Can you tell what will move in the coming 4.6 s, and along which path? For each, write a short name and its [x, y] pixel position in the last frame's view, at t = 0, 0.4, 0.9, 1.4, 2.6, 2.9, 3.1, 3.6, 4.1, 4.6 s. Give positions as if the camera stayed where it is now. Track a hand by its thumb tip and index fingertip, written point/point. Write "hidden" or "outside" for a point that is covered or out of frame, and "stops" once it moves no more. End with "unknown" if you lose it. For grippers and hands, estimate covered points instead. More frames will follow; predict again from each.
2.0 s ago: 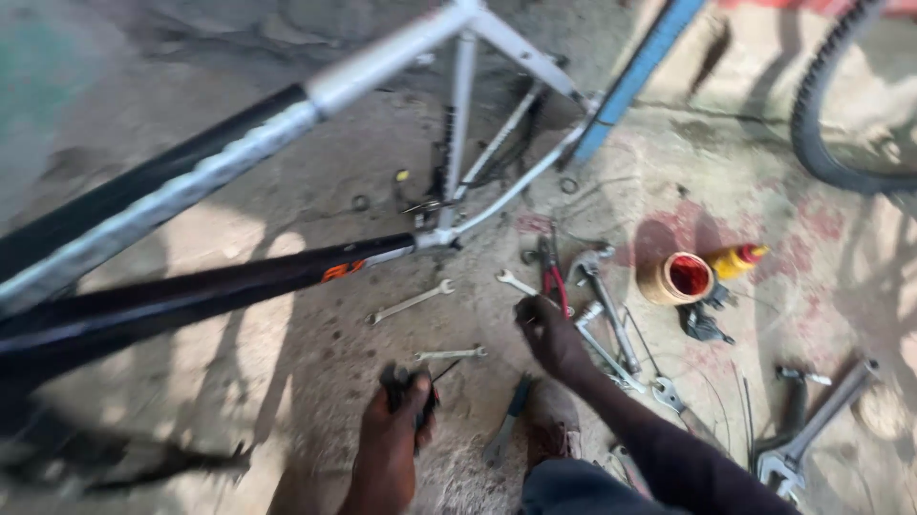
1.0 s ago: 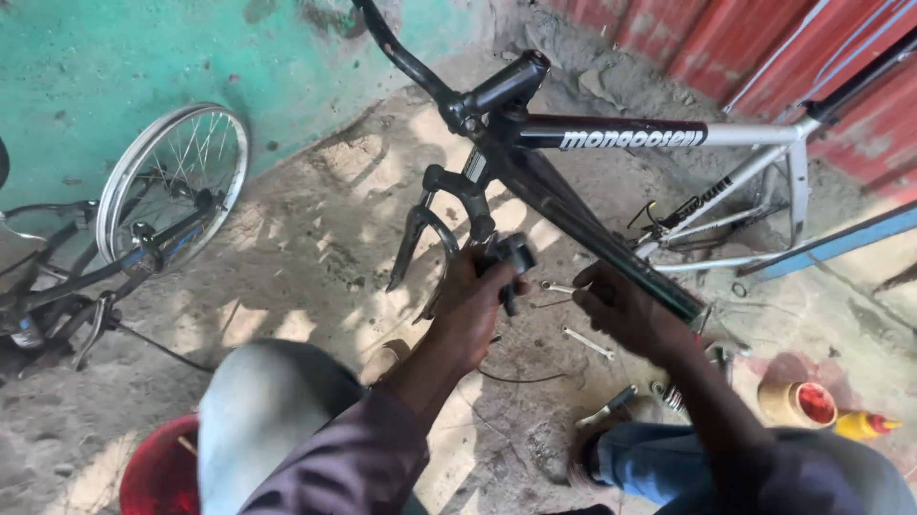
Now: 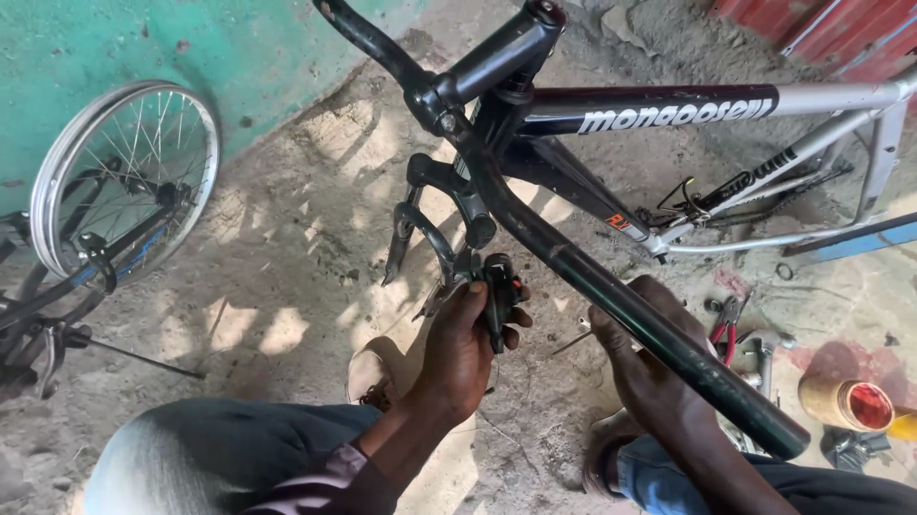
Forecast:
black gear shifter with cable: [496, 293] [492, 301] [507, 311] [504, 309] [497, 278] [481, 303] [441, 334] [427, 392] [436, 391] [418, 433]
dark-handled screwdriver: [590, 333] [607, 336] [631, 329] [622, 329] [653, 328] [625, 340] [581, 380] [522, 478] [526, 470] [509, 503]
black shifter cover with orange indicator: [502, 283] [493, 294] [505, 310] [501, 311] [515, 276] [495, 299] [455, 327] [427, 409] [436, 410] [408, 456]
left hand: [477, 285]/[508, 270] [481, 290]/[525, 282] [486, 290]/[538, 285] [480, 289]/[530, 274] [491, 296]/[499, 256] [474, 302]/[469, 269] [380, 317]/[436, 286] [387, 336]/[453, 357] [397, 331]/[462, 360] [307, 373]/[458, 408]
right hand: [591, 314]/[599, 323] [639, 320]/[622, 321] [644, 340]/[637, 313] [636, 352]/[627, 320] [634, 331]/[638, 314] [618, 353]/[609, 325] [584, 404]/[571, 364] [516, 505]/[510, 460] [518, 495]/[519, 456] outside/[508, 487]

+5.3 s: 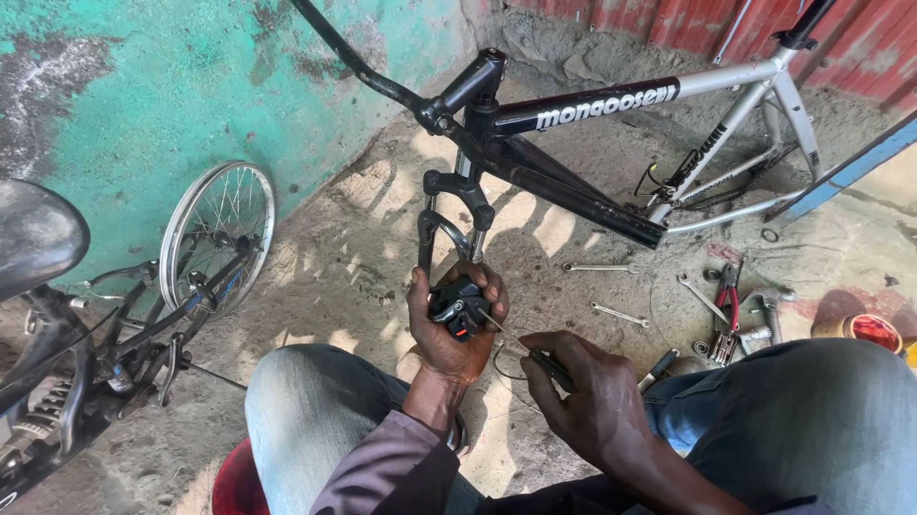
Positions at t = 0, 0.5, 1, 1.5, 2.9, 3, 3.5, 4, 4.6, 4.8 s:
black gear shifter with cable: [460, 308] [469, 306] [474, 315] [484, 321] [488, 314] [490, 315] [486, 310] [479, 306] stops
dark-handled screwdriver: [532, 353] [539, 344] [520, 351] [537, 338] [539, 326] [542, 327] [547, 326] [551, 331] [545, 336] [545, 336]
black shifter cover with orange indicator: [460, 322] [472, 323] [477, 329] [486, 332] [491, 322] [493, 324] [489, 319] [483, 313] stops
left hand: [413, 271]/[477, 287] [438, 276]/[486, 289] [465, 303]/[492, 304] [469, 296]/[498, 305] [473, 280]/[502, 294] [473, 280]/[504, 295] [473, 279]/[502, 290] [457, 273]/[496, 286] stops
right hand: [528, 370]/[530, 343] [534, 359]/[532, 346] [541, 342]/[521, 366] [561, 346]/[549, 339] [553, 353]/[540, 349] [528, 361]/[533, 308] [542, 338]/[542, 326] [551, 346]/[544, 331] stops

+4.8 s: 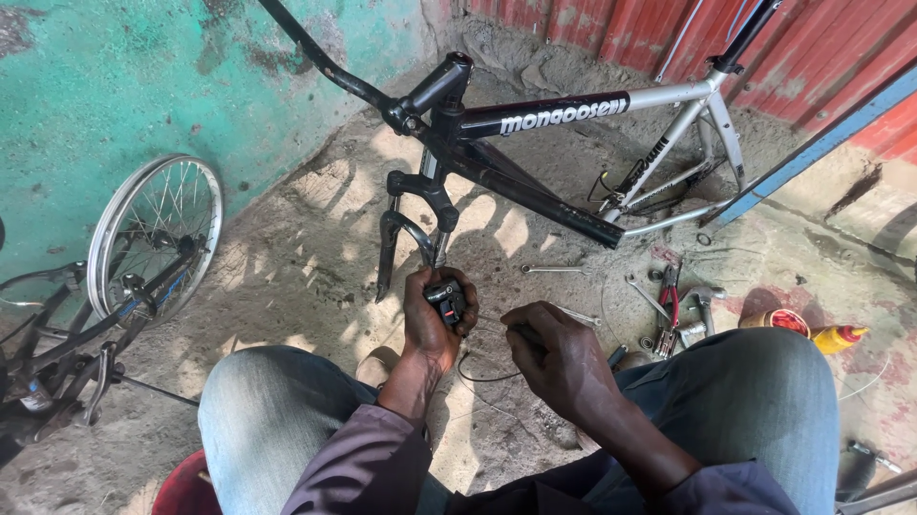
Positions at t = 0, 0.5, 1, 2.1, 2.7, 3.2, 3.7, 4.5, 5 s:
left hand: [424, 267]/[461, 279] [443, 267]/[472, 282] [437, 281]/[467, 290] [433, 285]/[462, 293] [434, 284]/[464, 294] [434, 285]/[464, 296] [436, 285]/[466, 296] [406, 271]/[444, 278] [412, 271]/[448, 281]
right hand: [513, 336]/[504, 323] [518, 341]/[512, 332] [514, 329]/[483, 344] [508, 343]/[504, 338] [499, 351]/[513, 295] [510, 331]/[521, 340] [525, 338]/[510, 342] [512, 334]/[507, 345] [516, 334]/[516, 338]

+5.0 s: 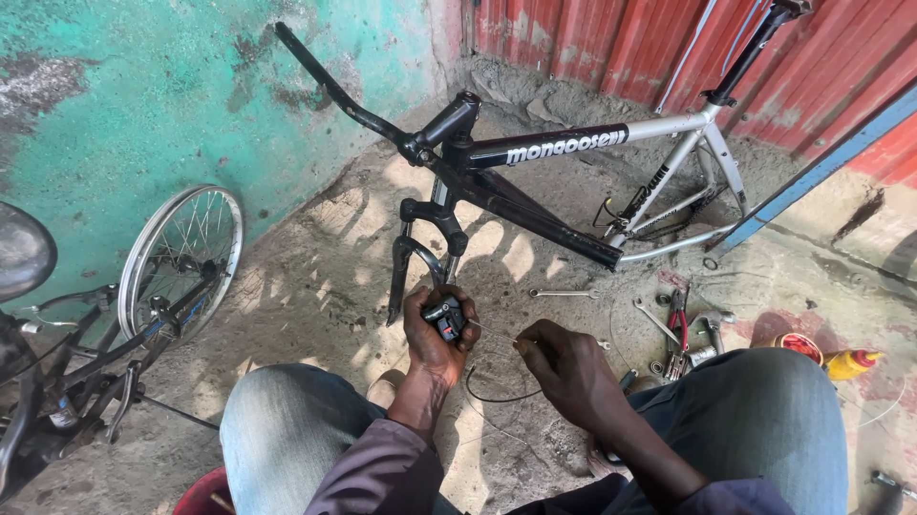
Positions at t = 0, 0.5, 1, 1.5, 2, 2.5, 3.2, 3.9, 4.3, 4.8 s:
black gear shifter with cable: [444, 318] [454, 318] [459, 321] [457, 323] [465, 327] [489, 340] [495, 344] [462, 325] stops
dark-handled screwdriver: [516, 342] [518, 339] [519, 336] [524, 338] [537, 322] [519, 332] [524, 325] [521, 335] [521, 344] [520, 344]
black shifter cover with orange indicator: [447, 326] [456, 328] [461, 331] [459, 330] [468, 334] [493, 345] [499, 347] [467, 329] stops
left hand: [422, 288]/[457, 298] [433, 288]/[466, 298] [440, 293]/[471, 303] [435, 293]/[469, 303] [443, 299]/[479, 307] [470, 306]/[500, 320] [479, 302]/[510, 325] [438, 291]/[474, 304] stops
right hand: [522, 348]/[522, 353] [520, 352]/[515, 338] [533, 357]/[522, 357] [533, 355]/[524, 342] [514, 341]/[524, 328] [512, 346]/[520, 348] [510, 347]/[516, 343] stops

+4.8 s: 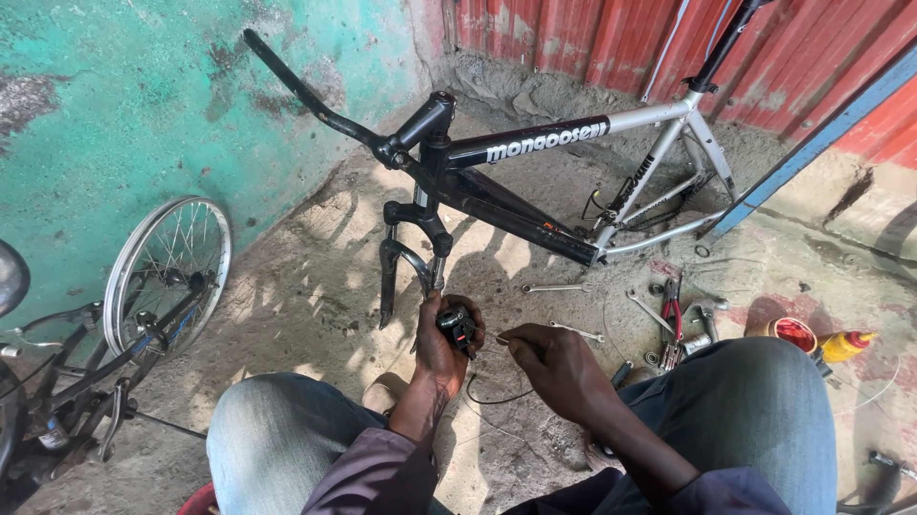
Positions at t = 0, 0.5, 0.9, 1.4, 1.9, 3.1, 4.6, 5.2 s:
black gear shifter with cable: [456, 326] [461, 328] [455, 329] [459, 334] [458, 337] [480, 345] [462, 307] [474, 306]
dark-handled screwdriver: [512, 342] [514, 342] [523, 335] [524, 339] [514, 339] [506, 332] [522, 305] [524, 302]
black shifter cover with orange indicator: [460, 333] [464, 338] [458, 338] [461, 343] [462, 345] [485, 349] [468, 299] [484, 303]
left hand: [431, 293]/[468, 306] [446, 293]/[476, 308] [439, 297]/[469, 308] [436, 301]/[467, 314] [438, 297]/[467, 312] [464, 298]/[494, 321] [446, 287]/[460, 285] [484, 306]/[483, 303]
right hand: [515, 347]/[506, 341] [531, 336]/[509, 359] [509, 345]/[507, 339] [507, 343]/[523, 328] [519, 328]/[519, 347] [496, 350]/[500, 350] [522, 323]/[508, 324] [494, 325]/[494, 314]

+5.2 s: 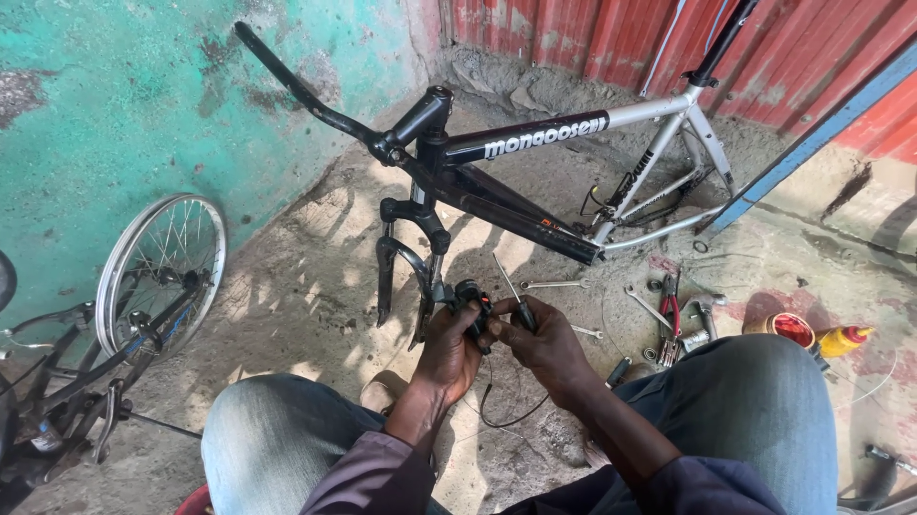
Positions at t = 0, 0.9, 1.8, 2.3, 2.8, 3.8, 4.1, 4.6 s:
black gear shifter with cable: [470, 306] [452, 305] [442, 305] [437, 304] [434, 303] [482, 317] [474, 318] [473, 322]
dark-handled screwdriver: [520, 302] [512, 317] [519, 332] [501, 341] [516, 344] [529, 313] [535, 305] [532, 312]
black shifter cover with orange indicator: [480, 303] [451, 300] [439, 303] [434, 301] [431, 300] [514, 323] [524, 311] [519, 316]
left hand: [480, 306]/[479, 303] [447, 295]/[463, 291] [433, 293]/[458, 290] [431, 294]/[462, 287] [426, 292]/[444, 287] [476, 295]/[485, 296] [458, 298]/[482, 290] [453, 303]/[482, 293]
right hand: [490, 326]/[490, 314] [527, 313]/[508, 333] [516, 332]/[506, 333] [503, 344]/[494, 350] [531, 346]/[511, 343] [501, 343]/[512, 316] [516, 327]/[513, 320] [515, 328]/[511, 329]

